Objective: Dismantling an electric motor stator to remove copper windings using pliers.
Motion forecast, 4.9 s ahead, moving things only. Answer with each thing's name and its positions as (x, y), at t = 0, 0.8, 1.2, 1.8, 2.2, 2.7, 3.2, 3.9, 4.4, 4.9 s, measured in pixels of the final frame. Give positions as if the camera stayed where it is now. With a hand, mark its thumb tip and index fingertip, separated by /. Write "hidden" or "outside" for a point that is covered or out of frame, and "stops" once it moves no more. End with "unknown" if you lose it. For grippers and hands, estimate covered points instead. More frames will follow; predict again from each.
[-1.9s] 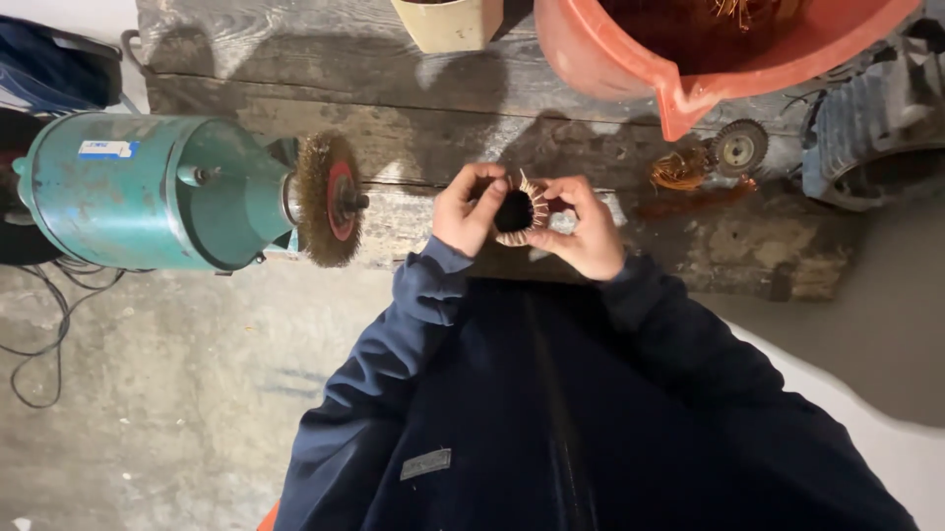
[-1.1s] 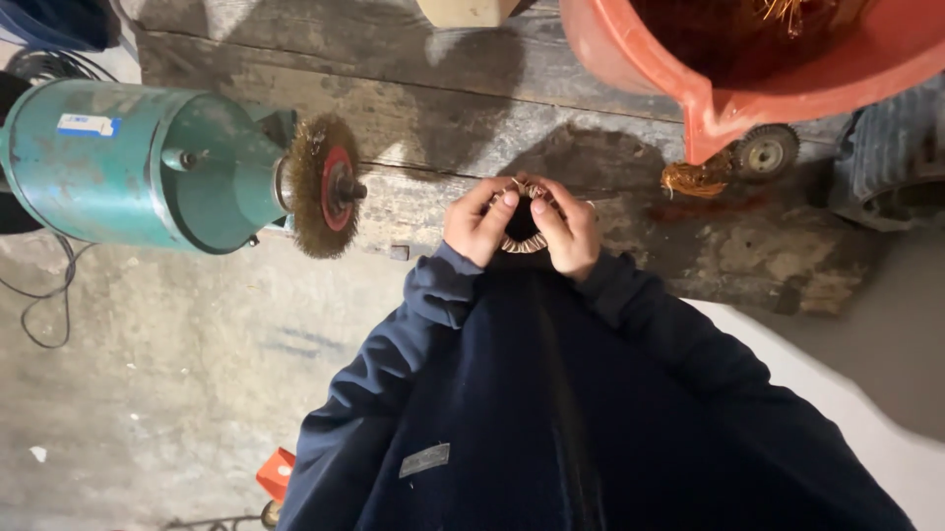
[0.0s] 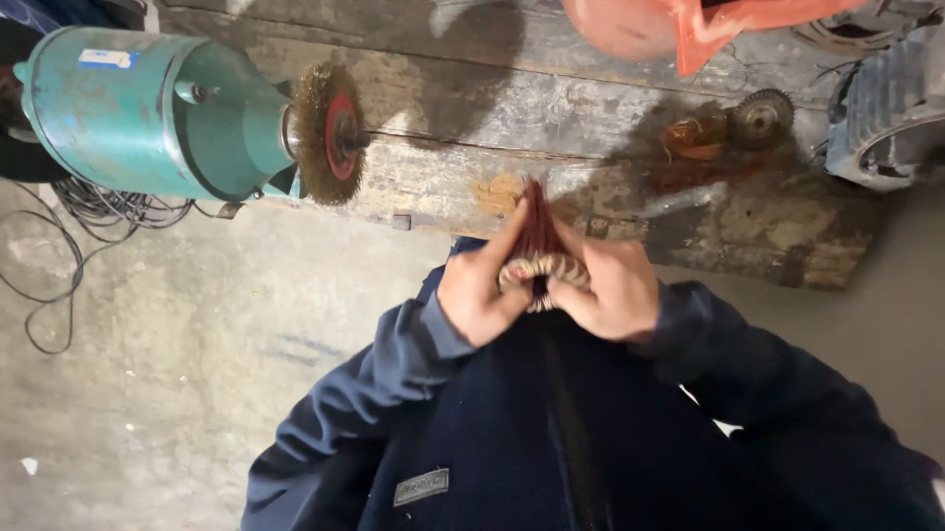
string-laced copper winding bundle: (540, 265) (531, 216) (522, 172) (543, 167) (477, 105) (553, 399) (540, 517) (512, 457) (526, 418) (530, 329)
left hand: (516, 286)/(514, 198) (510, 219)/(512, 169) (512, 165)/(506, 142) (538, 211)/(553, 129) (488, 127)/(480, 50) (548, 407)/(575, 386) outside/(556, 479) (499, 482)/(512, 469) (514, 443)/(535, 440) (518, 338)/(535, 336)
right hand: (554, 282)/(542, 211) (545, 249)/(564, 184) (608, 269)/(616, 231) (541, 328)/(559, 307) (490, 426)/(507, 413) (519, 517)/(536, 498) outside/(565, 519) (480, 463)/(507, 451) (489, 432)/(501, 419) (526, 350)/(537, 355)

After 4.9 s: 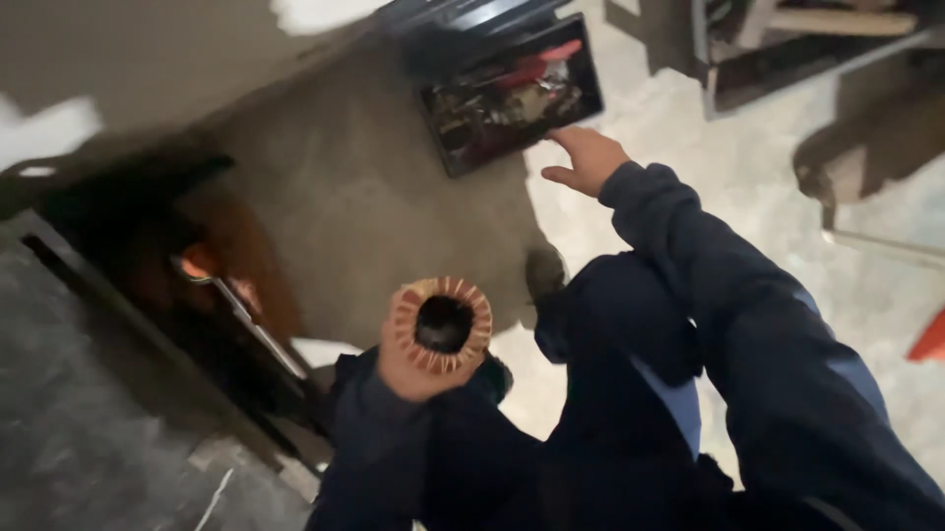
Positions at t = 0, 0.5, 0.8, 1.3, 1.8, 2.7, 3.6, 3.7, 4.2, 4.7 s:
string-laced copper winding bundle: (442, 324) (381, 332) (406, 303) (468, 225) (473, 210) (469, 220) (574, 323) (564, 321) (495, 314) (486, 316)
red and black handled pliers: (540, 62) (540, 62) (540, 62) (540, 62) (540, 62) (540, 62) (540, 62) (540, 62) (572, 101) (602, 139)
small metal motor with wheel: (529, 105) (515, 121) (529, 117) (646, 187) (638, 215) (643, 207) stops
left hand: (478, 342)/(458, 294) (427, 364)/(400, 294) (448, 340)/(422, 272) (510, 264)/(491, 241) (505, 247)/(498, 206) (511, 252)/(496, 220) (573, 358)/(596, 326) (562, 358)/(594, 320) (493, 350)/(526, 295) (480, 353)/(515, 291)
right hand: (547, 175)/(552, 138) (524, 148)/(509, 107) (533, 138)/(522, 103) (659, 189)/(646, 185) (647, 214)/(661, 219) (617, 166)/(619, 164) (583, 237)/(585, 214) (574, 227)/(577, 213) (594, 160)/(612, 130) (596, 157)/(611, 141)

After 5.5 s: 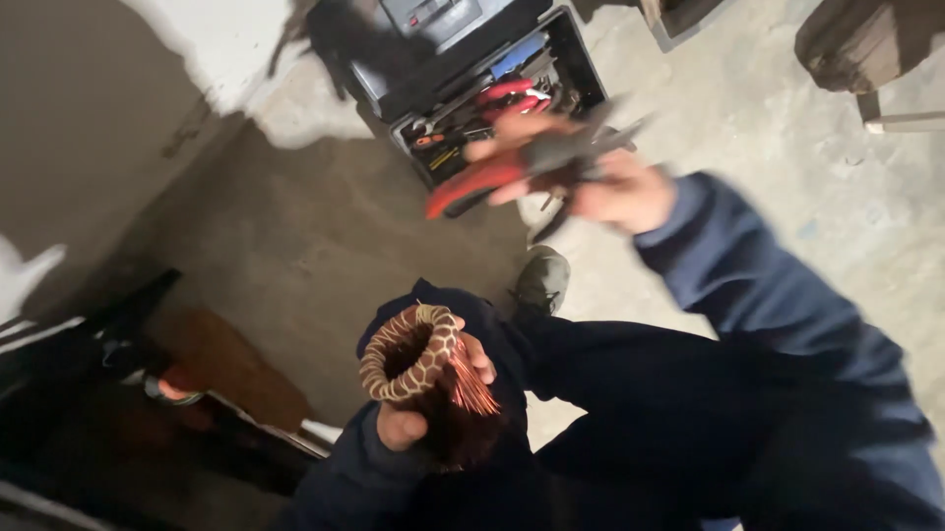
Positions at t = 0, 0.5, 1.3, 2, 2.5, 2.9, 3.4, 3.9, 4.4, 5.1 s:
string-laced copper winding bundle: (421, 366) (432, 362) (416, 360) (409, 355) (402, 374) (458, 380) (450, 379) (508, 378) hidden hidden
red and black handled pliers: (543, 162) (488, 224) (666, 143) (638, 157) (641, 181) (596, 182) (683, 179) (913, 169) hidden hidden
small metal motor with wheel: (566, 198) (566, 198) (566, 198) (595, 172) (595, 183) (563, 154) (504, 123) (504, 136) (504, 136) hidden
left hand: (407, 423)/(456, 319) (471, 391)/(455, 316) (467, 394)/(444, 324) (462, 391)/(433, 327) (456, 415)/(428, 336) (495, 437)/(471, 339) (499, 435)/(464, 335) (563, 438)/(526, 340) unknown
right hand: (593, 218)/(506, 141) (575, 168)/(574, 157) (638, 172)/(625, 160) (606, 182)/(578, 163) (601, 197)/(579, 167) (578, 166)/(562, 116) (521, 145)/(489, 92) (681, 155)/(693, 62) unknown

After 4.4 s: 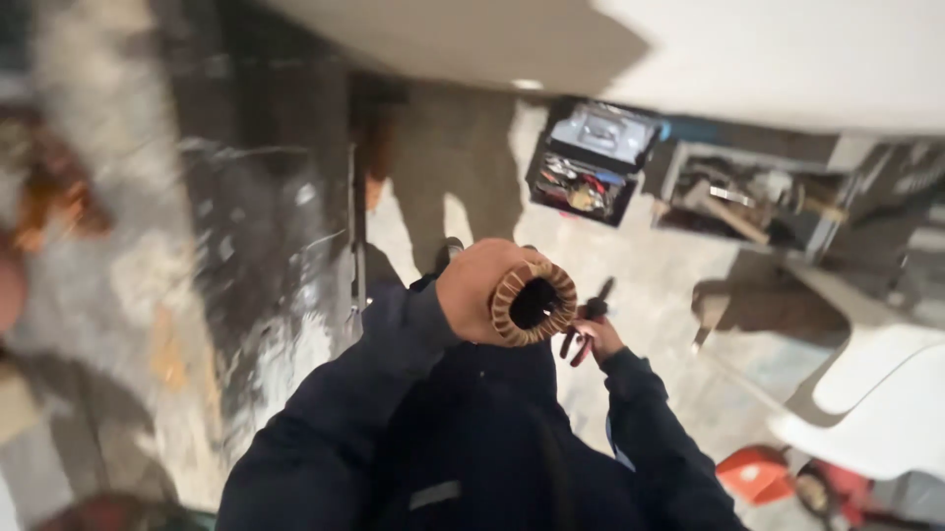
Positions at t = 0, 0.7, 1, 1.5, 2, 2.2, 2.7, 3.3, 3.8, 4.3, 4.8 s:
string-laced copper winding bundle: (532, 302) outside outside outside outside outside outside outside outside outside outside
red and black handled pliers: (588, 320) (24, 481) outside outside outside outside outside outside outside outside outside
left hand: (531, 330)/(549, 283) outside outside outside outside outside outside outside outside outside outside
right hand: (576, 319)/(572, 314) (224, 384)/(150, 353) outside outside outside outside outside outside outside outside outside

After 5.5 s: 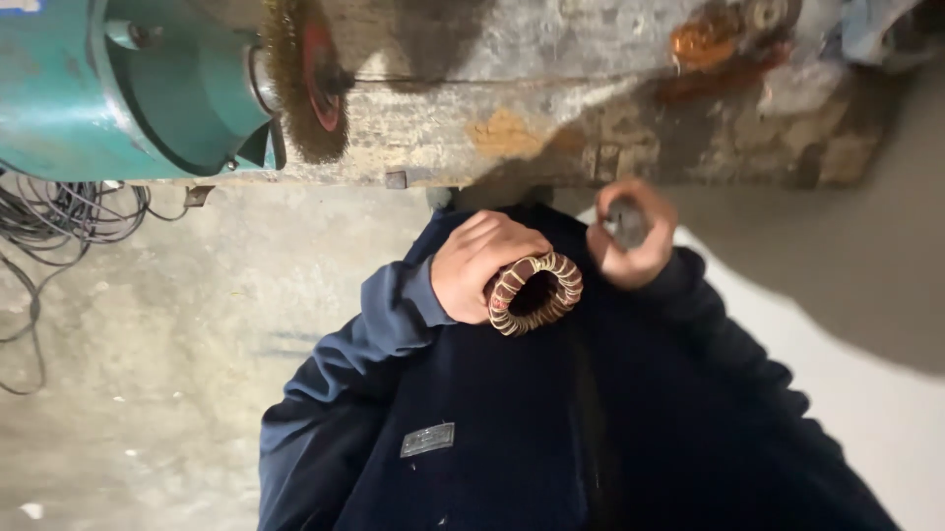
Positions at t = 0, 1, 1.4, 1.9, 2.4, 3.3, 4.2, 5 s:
string-laced copper winding bundle: (533, 292) (531, 285) (526, 270) (534, 282) (535, 298) (544, 297) (538, 288) (545, 286)
red and black handled pliers: (625, 223) (610, 136) (608, 135) (621, 139) stops
left hand: (531, 300)/(539, 250) (541, 310)/(532, 236) (535, 309)/(530, 222) (535, 311)/(537, 223) (537, 304)/(548, 247) (542, 304)/(554, 254) (541, 312)/(555, 234) (531, 286)/(554, 257)
right hand: (595, 225)/(603, 207) (618, 157)/(614, 96) (609, 157)/(618, 101) (606, 176)/(613, 130) (551, 278)/(559, 255) (555, 281)/(569, 262) (561, 273)/(567, 265) (563, 319)/(546, 215)

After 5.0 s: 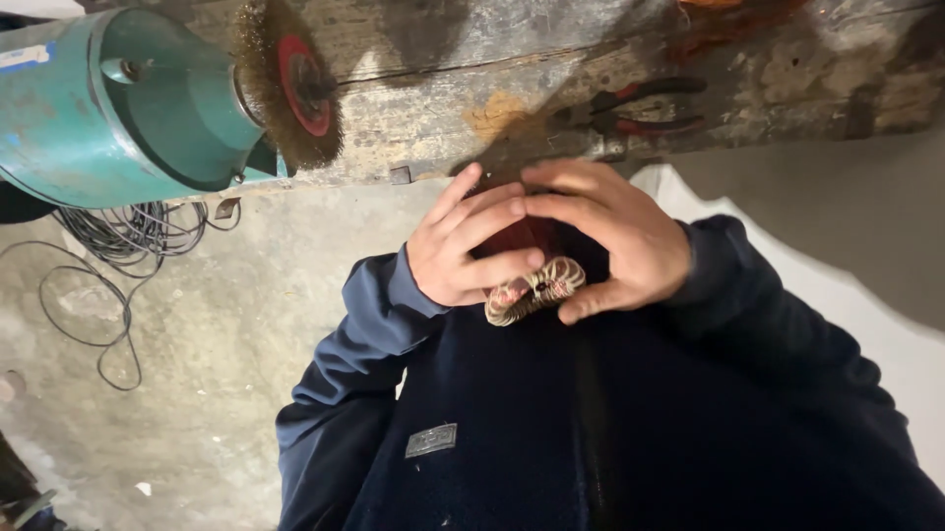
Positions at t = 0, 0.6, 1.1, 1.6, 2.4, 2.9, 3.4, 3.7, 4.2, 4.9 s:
string-laced copper winding bundle: (534, 277) (536, 252) (545, 217) (543, 175) (557, 274) (541, 283) (541, 290) (540, 287) (551, 266) (565, 266)
left hand: (525, 277)/(540, 247) (529, 253)/(549, 231) (537, 270)/(521, 160) (539, 225)/(486, 124) (539, 266)/(560, 200) (521, 280)/(528, 220) (528, 303)/(524, 262) (526, 290)/(515, 250) (541, 256)/(554, 226) (562, 257)/(554, 228)
right hand: (554, 311)/(527, 204) (539, 251)/(547, 172) (564, 214)/(563, 170) (587, 190)/(573, 142) (593, 288)/(575, 217) (561, 303)/(552, 234) (564, 312)/(558, 252) (563, 310)/(561, 248) (583, 267)/(579, 228) (572, 254)/(573, 221)

